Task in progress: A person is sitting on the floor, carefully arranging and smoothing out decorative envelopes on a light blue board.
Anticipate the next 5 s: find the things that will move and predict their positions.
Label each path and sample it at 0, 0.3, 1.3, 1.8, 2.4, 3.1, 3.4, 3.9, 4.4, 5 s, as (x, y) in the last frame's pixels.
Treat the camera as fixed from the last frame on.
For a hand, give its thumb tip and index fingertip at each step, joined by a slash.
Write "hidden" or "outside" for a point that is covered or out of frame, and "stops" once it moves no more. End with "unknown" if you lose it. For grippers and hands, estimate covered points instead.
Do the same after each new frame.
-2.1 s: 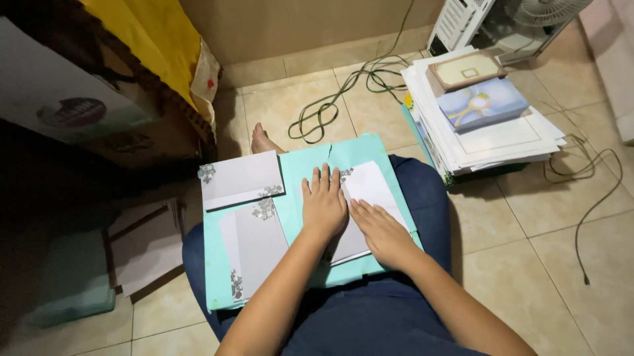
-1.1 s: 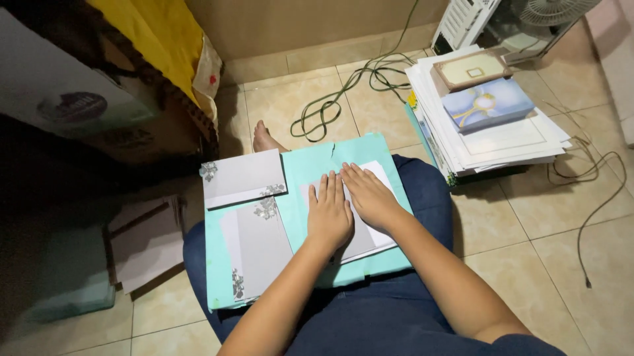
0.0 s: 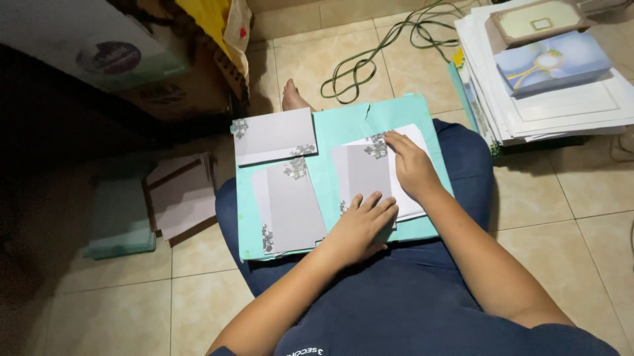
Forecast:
gray floral envelope: (365, 186) (366, 185) (279, 215) (281, 208) stops
gray floral envelope: (404, 174) (404, 174) (404, 174) (383, 174) (378, 180) (366, 179) (362, 182) (365, 186) (368, 188) (363, 186)
left hand: (381, 249)/(397, 205) (380, 239)/(393, 204) (345, 230)/(348, 204) (394, 202)/(390, 170) (388, 178)/(382, 166) (374, 179)/(345, 145) (369, 166)/(369, 143) (370, 165)/(370, 140) (373, 165)/(370, 138) (367, 156)/(361, 134)
right hand: (401, 149)/(383, 139) (401, 146)/(385, 140) (386, 169)/(385, 162) (416, 179)/(428, 168) (406, 191)/(385, 185) (392, 190)/(385, 169) (397, 194)/(382, 172) (396, 184)/(380, 159) (388, 171)/(376, 147) (384, 160)/(371, 137)

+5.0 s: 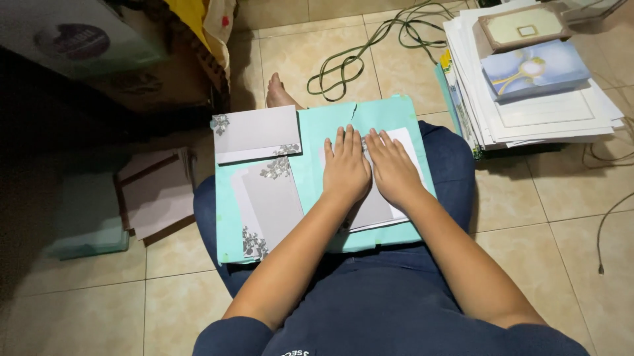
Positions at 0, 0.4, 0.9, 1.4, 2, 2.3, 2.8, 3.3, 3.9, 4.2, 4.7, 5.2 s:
gray floral envelope: (357, 186) (356, 187) (355, 187) (357, 185) (359, 190) (359, 185) (357, 182) (353, 185) (274, 207) stops
gray floral envelope: (398, 166) (398, 166) (398, 166) (398, 166) (398, 166) (398, 166) (398, 166) (398, 166) (398, 166) (398, 166) (379, 177) (373, 180)
left hand: (361, 155)/(356, 132) (364, 156)/(357, 133) (366, 155)/(366, 133) (366, 152)/(365, 133) (370, 153)/(372, 134) (371, 163)/(373, 141) (379, 176)/(381, 152) (381, 240)/(386, 200) (304, 238)/(319, 218) (338, 224)/(341, 202) (387, 200)/(382, 170) (356, 167)/(355, 152)
right hand: (378, 160)/(366, 136) (388, 185)/(378, 159) (391, 208)/(374, 184) (393, 199)/(381, 173) (392, 195)/(383, 170) (382, 167)/(376, 142) (393, 201)/(386, 176) (405, 172)/(390, 173) (394, 171)/(388, 175) (394, 175)/(389, 174) (410, 182)/(426, 169) (394, 191)/(382, 176)

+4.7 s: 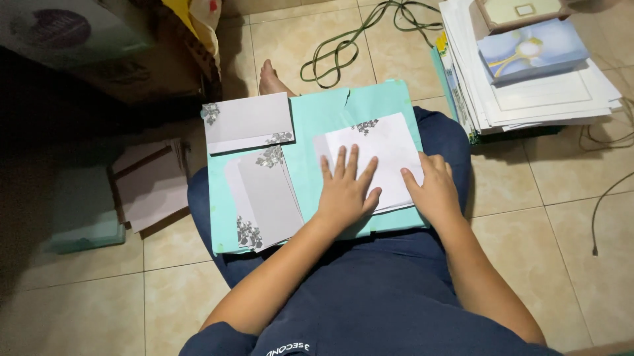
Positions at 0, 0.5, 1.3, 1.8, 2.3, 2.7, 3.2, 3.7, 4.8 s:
gray floral envelope: (371, 166) (364, 170) (349, 175) (350, 176) (352, 176) (356, 177) stops
left hand: (380, 190)/(375, 159) (347, 157)/(347, 141) (363, 159)/(363, 132) (359, 154)/(351, 129) (363, 151)/(361, 124) (362, 152)/(357, 127) (362, 151)/(356, 127) (366, 152)/(366, 126) (364, 149)/(358, 125)
right hand: (404, 171)/(419, 157) (386, 181)/(374, 165) (382, 168)/(368, 142) (380, 163)/(364, 138) (392, 190)/(379, 164) (384, 168)/(367, 144) (377, 151)/(360, 129) (383, 166)/(372, 141) (395, 195)/(376, 172)

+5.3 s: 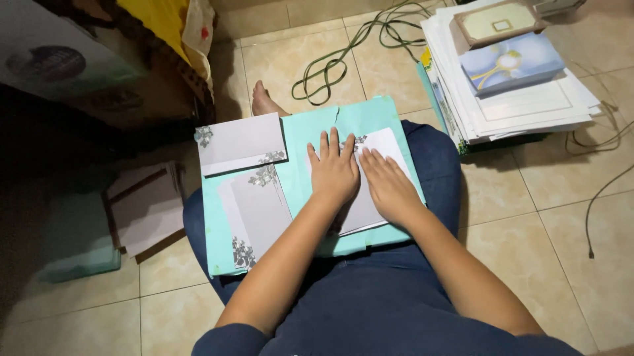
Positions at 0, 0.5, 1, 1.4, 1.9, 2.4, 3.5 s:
left hand: (352, 156)/(351, 136) (351, 153)/(345, 132) (347, 154)/(336, 132) (346, 153)/(337, 131) (349, 152)/(347, 133) (350, 153)/(348, 134) (350, 158)/(352, 137)
right hand: (373, 179)/(360, 155) (365, 161)/(353, 140) (377, 190)/(362, 168) (378, 193)/(357, 170) (367, 166)/(353, 142) (369, 172)/(358, 149) (381, 196)/(366, 174)

